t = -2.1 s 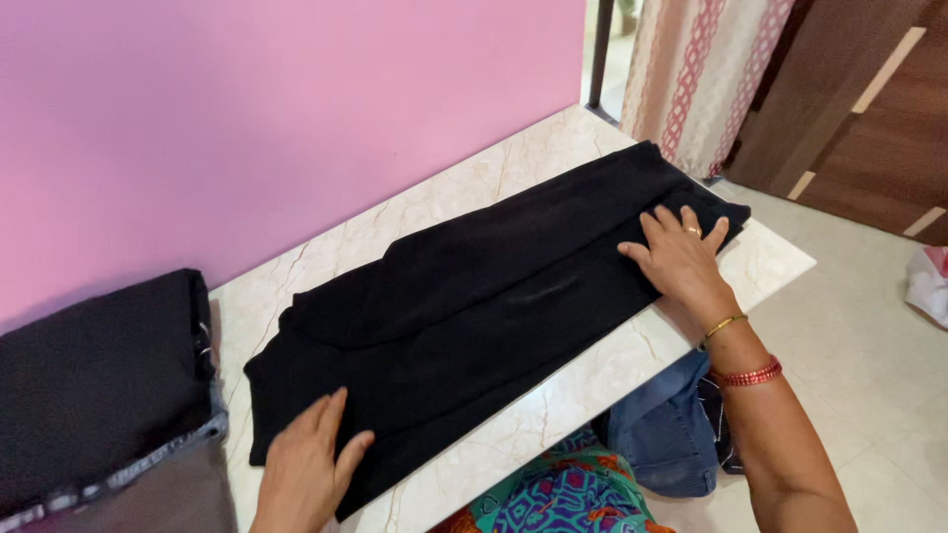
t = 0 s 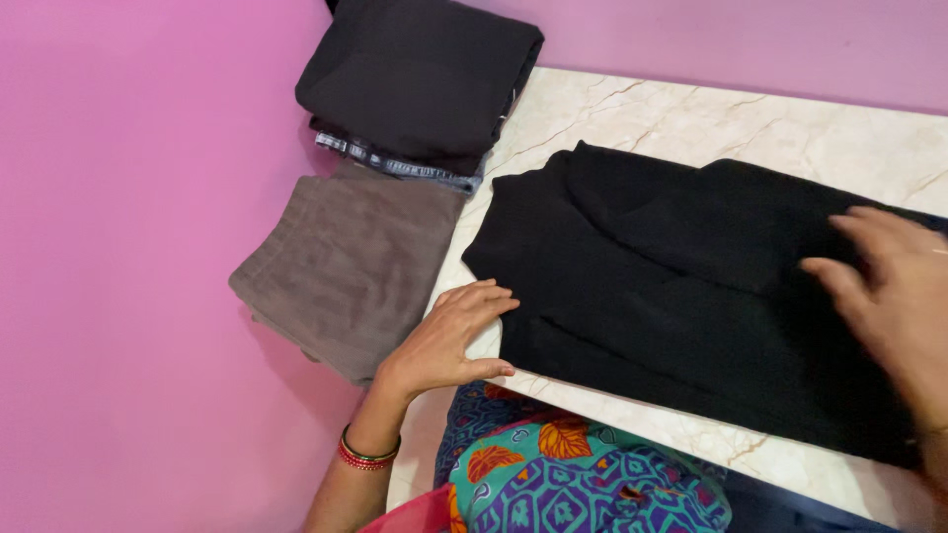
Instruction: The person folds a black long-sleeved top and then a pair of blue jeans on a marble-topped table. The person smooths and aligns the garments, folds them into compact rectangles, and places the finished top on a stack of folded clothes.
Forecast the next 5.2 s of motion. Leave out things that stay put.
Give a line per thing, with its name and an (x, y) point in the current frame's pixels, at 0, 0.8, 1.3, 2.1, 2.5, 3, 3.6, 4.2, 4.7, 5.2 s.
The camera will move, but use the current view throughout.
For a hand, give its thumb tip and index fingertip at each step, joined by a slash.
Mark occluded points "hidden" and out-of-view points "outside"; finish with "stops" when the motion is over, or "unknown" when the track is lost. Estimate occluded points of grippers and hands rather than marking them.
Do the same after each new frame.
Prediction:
black long-sleeved top: (770, 303) (761, 294) (772, 284) (783, 301) (790, 301) (790, 302) (786, 305) (789, 313) (781, 314) (797, 318)
left hand: (512, 369)/(517, 299) (528, 336)/(513, 314) (540, 333)/(529, 298) (583, 313)/(576, 280) (553, 321)/(551, 285) (549, 316)/(552, 295) (604, 331)/(608, 279) (603, 311)/(600, 251) stops
right hand: (772, 272)/(789, 226) (556, 289)/(563, 279) (583, 296)/(583, 270) (626, 250)/(627, 236) (648, 285)/(643, 283) (655, 278)/(655, 277) (608, 248)/(609, 210) (613, 243)/(616, 231) (605, 247)/(607, 229) (601, 250)/(602, 235)

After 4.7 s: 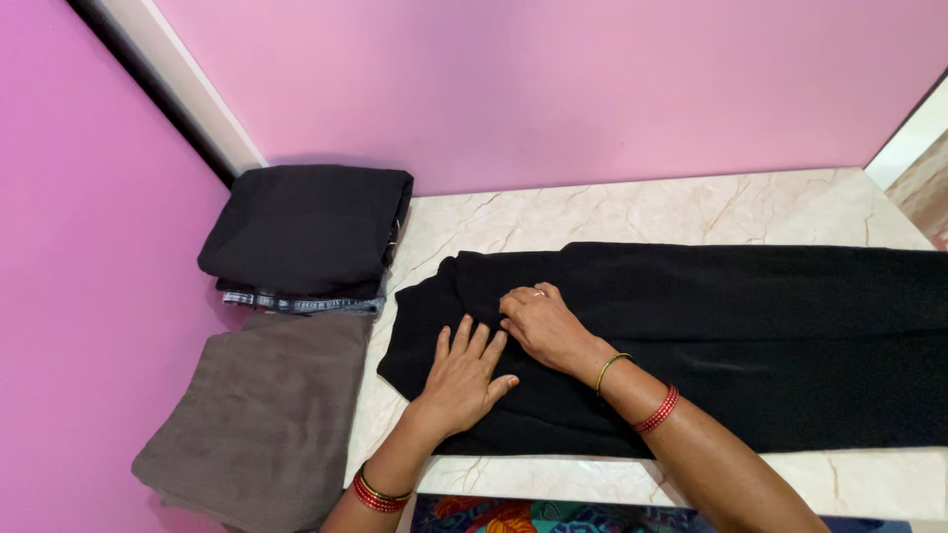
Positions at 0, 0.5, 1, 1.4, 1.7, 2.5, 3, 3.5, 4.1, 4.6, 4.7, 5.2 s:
black long-sleeved top: (649, 343) (658, 344) (659, 343) (661, 368) (665, 346) (674, 350) (657, 345) (669, 338) stops
left hand: (515, 379)/(498, 331) (516, 375)/(499, 329) (496, 354)/(485, 325) (500, 367)/(489, 320) (539, 311)/(517, 287) (562, 279)/(550, 278) (559, 279)/(546, 279) (558, 271)/(551, 270) (586, 289)/(583, 250) (630, 350)/(624, 291) (629, 347)/(623, 288) (651, 369)/(648, 302)
right hand: (503, 323)/(502, 308) (499, 326)/(498, 314) (497, 333)/(498, 309) (575, 277)/(583, 260) (618, 260)/(626, 252) (574, 300)/(587, 252) (835, 286)/(883, 256) (926, 284)/outside (918, 281)/outside (844, 286)/(898, 265) (869, 282)/(935, 267) (803, 279)/(853, 252)

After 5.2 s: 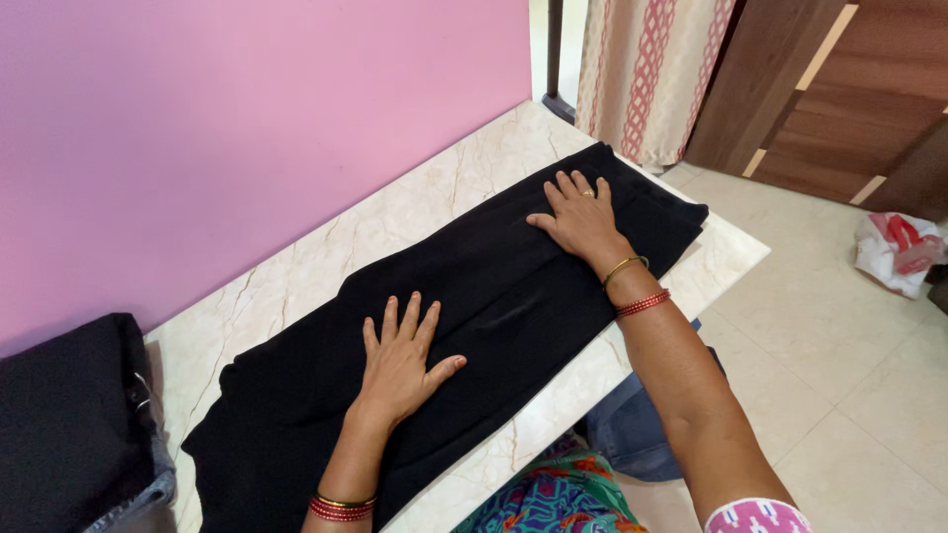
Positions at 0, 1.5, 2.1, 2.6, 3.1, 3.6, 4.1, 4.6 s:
black long-sleeved top: (449, 329) (470, 326) (474, 330) (417, 390) (425, 370) (392, 373) (382, 362) (335, 395)
left hand: (465, 359)/(434, 302) (469, 361)/(439, 304) (511, 390)/(499, 329) (370, 298)/(418, 282) (415, 311)/(413, 290) (387, 324)/(384, 298) (328, 333)/(336, 301) (249, 387)/(263, 346)
right hand: (531, 218)/(550, 181) (629, 223)/(657, 197) (619, 173)/(641, 133) (407, 310)/(387, 264) (483, 226)/(498, 204) (484, 229)/(482, 224) (452, 257)/(451, 243) (430, 278)/(423, 253)

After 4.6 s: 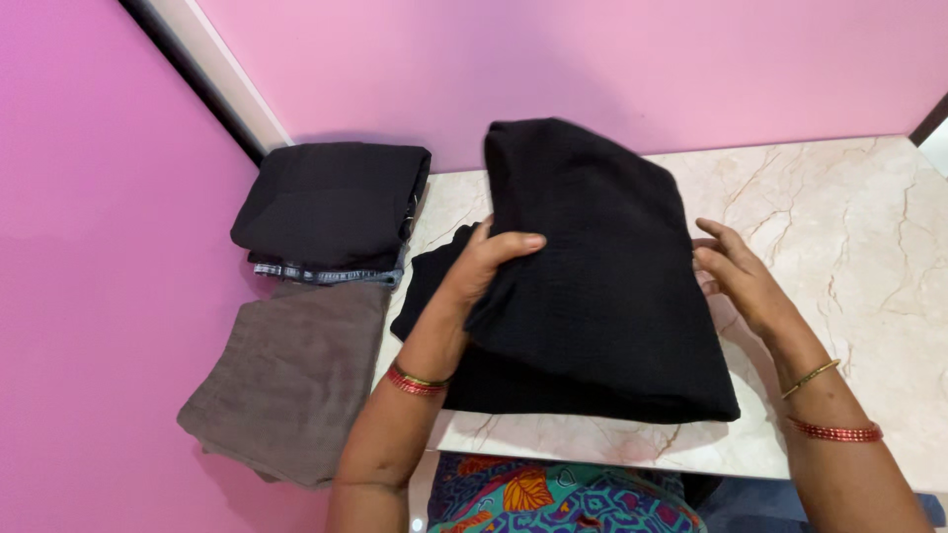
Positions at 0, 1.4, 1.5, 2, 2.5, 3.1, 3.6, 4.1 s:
black long-sleeved top: (592, 289) (587, 313) stops
left hand: (529, 245)/(543, 223) (575, 310)/(559, 257) (572, 310)/(557, 258) (616, 270)/(595, 222) (533, 233)/(500, 204) (533, 393)/(515, 327) (515, 388)/(478, 323) (634, 329)/(620, 264)
right hand: (698, 250)/(697, 225) (649, 316)/(667, 264) (652, 320)/(672, 269) (633, 246)/(657, 209) (661, 239)/(699, 200) (648, 383)/(655, 321) (680, 375)/(703, 325) (683, 374)/(704, 321)

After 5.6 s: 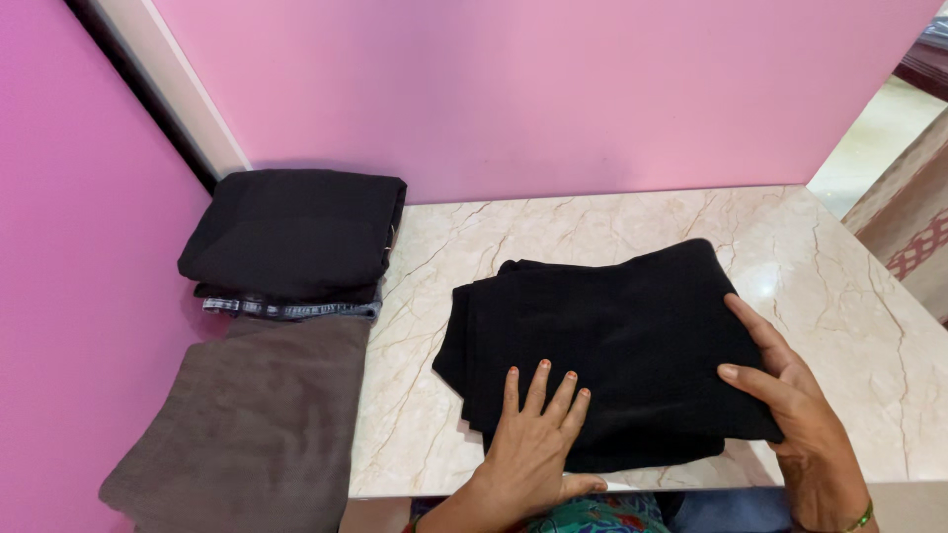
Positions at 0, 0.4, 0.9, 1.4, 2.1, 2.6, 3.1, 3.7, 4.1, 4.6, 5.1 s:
black long-sleeved top: (607, 355) (554, 337) (547, 334) (546, 345) (546, 345) (550, 355) (562, 382) (568, 369) (556, 363) (513, 325) (423, 246)
left hand: (607, 491)/(582, 391) (611, 486)/(587, 406) (594, 483)/(587, 451) (593, 327)/(579, 273) (508, 295)/(455, 256) (516, 344)/(451, 310) (525, 409)/(479, 350) (521, 407)/(503, 360) (506, 398)/(493, 368) (459, 346)/(473, 315) (390, 284)/(356, 257)
right hand: (721, 375)/(723, 302) (542, 382)/(527, 302) (529, 421)/(520, 358) (512, 438)/(515, 372) (504, 454)/(507, 384) (589, 365)/(613, 313) (626, 383)/(619, 336) (661, 336)/(622, 335) (645, 335)/(607, 328) (567, 268)/(539, 280) (569, 237)/(531, 241)

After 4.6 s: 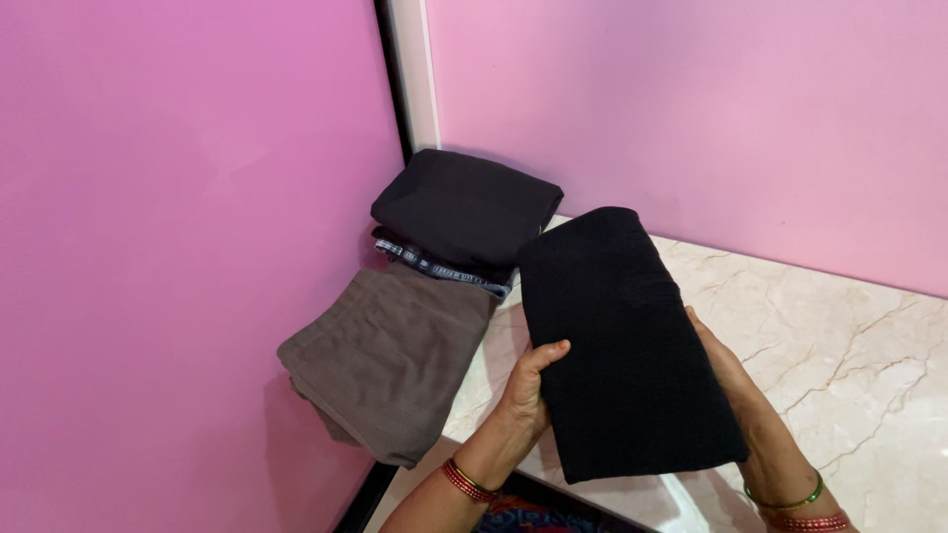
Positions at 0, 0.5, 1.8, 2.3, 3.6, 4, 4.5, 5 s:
black long-sleeved top: (622, 348) (565, 247) (494, 158) (486, 170) hidden hidden hidden hidden
left hand: (568, 346)/(584, 328) (529, 269)/(501, 240) (492, 174)/(444, 183) (489, 186)/(432, 198) outside outside outside outside
right hand: (695, 314)/(657, 319) (708, 283)/(665, 276) (548, 246)/(548, 210) (633, 467)/(606, 433) outside/(881, 514) outside outside outside

